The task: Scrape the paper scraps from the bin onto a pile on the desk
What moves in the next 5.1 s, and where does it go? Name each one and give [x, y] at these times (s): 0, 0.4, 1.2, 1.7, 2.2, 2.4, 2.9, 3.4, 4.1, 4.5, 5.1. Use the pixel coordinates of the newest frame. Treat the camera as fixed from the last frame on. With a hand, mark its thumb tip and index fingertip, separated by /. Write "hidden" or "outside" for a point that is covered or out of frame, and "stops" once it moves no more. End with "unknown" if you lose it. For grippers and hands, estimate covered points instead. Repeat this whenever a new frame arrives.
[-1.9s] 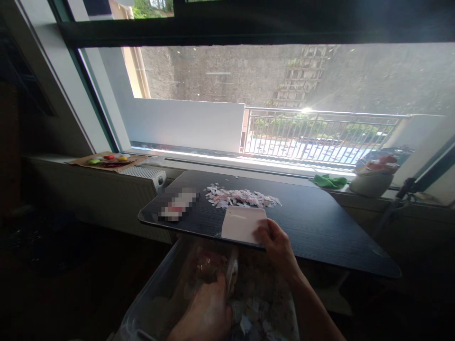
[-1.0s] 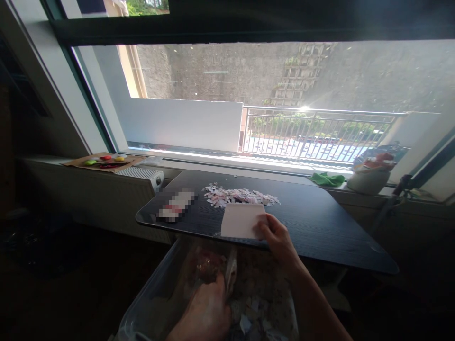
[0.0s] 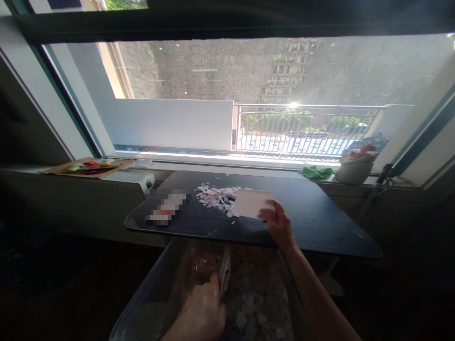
white plastic scraper card: [253, 204] [250, 207] [254, 208] [257, 208] [260, 207] [262, 207] [259, 210] [264, 215] [259, 210] [266, 213] [255, 220]
right hand: [265, 211]/[267, 201] [263, 211]/[264, 202] [267, 213]/[266, 203] [272, 213]/[271, 203] [274, 212]/[274, 203] [275, 212]/[275, 203] [275, 212]/[273, 205] [279, 215]/[277, 207] [275, 212]/[274, 204] [282, 215]/[279, 207] [272, 217]/[267, 210]

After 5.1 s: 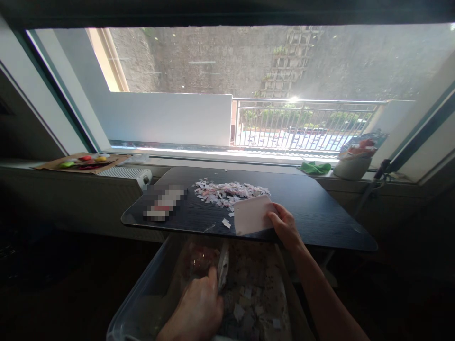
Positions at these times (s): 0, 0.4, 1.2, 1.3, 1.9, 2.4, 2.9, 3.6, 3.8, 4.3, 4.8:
white plastic scraper card: [253, 215] [261, 210] [255, 216] [257, 213] [255, 214] [251, 211] [246, 208] [252, 212] [251, 209] [249, 216] [254, 213]
right hand: [270, 212]/[265, 205] [278, 210]/[275, 203] [273, 212]/[267, 207] [274, 212]/[269, 206] [273, 211]/[268, 206] [267, 208]/[263, 203] [263, 209]/[260, 202] [270, 212]/[264, 206] [269, 211]/[264, 205] [268, 211]/[262, 206] [273, 211]/[267, 207]

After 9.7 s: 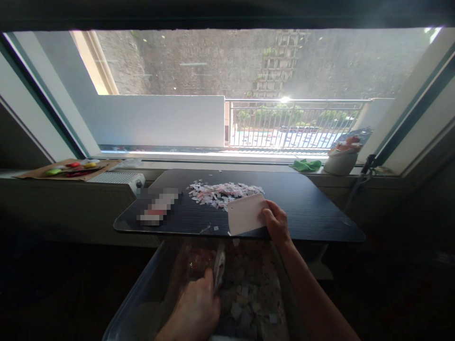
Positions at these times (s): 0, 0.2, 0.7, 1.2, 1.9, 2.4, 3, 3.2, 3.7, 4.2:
white plastic scraper card: [246, 214] [244, 212] [245, 213] [235, 211] [236, 211] [253, 193] [254, 197] [257, 194] [255, 197] [255, 201]
right hand: [264, 209]/[258, 204] [262, 209]/[257, 203] [264, 209]/[258, 204] [250, 212]/[247, 206] [252, 210]/[249, 206] [263, 198]/[265, 190] [267, 199]/[268, 192] [267, 198]/[270, 192] [267, 199]/[268, 192] [271, 202]/[268, 196]

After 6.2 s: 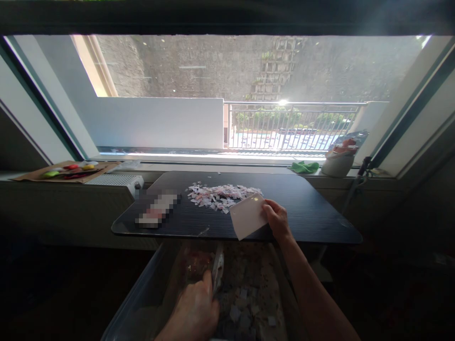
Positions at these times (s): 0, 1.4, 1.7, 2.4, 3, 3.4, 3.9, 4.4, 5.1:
white plastic scraper card: [248, 217] [253, 203] [254, 198] [239, 199] [234, 200] [228, 200] [230, 202] [224, 211] [253, 198]
right hand: [264, 205]/[259, 203] [269, 200]/[266, 197] [268, 200]/[267, 196] [254, 201]/[253, 195] [249, 200]/[246, 195] [242, 202]/[239, 195] [246, 203]/[244, 198] [241, 209]/[237, 204] [266, 203]/[266, 198]

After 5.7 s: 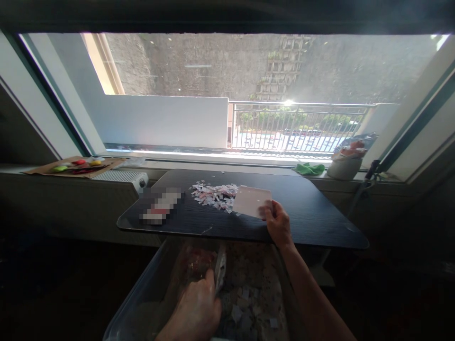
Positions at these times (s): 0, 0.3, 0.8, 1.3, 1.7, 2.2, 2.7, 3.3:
white plastic scraper card: [252, 202] [248, 203] [253, 213] [255, 210] [253, 211] [250, 215] [259, 205] [252, 208]
right hand: [264, 206]/[264, 202] [262, 207]/[261, 202] [271, 211]/[266, 207] [272, 210]/[268, 205] [270, 209]/[265, 206] [268, 211]/[262, 208] [276, 210]/[275, 203] [269, 210]/[265, 205]

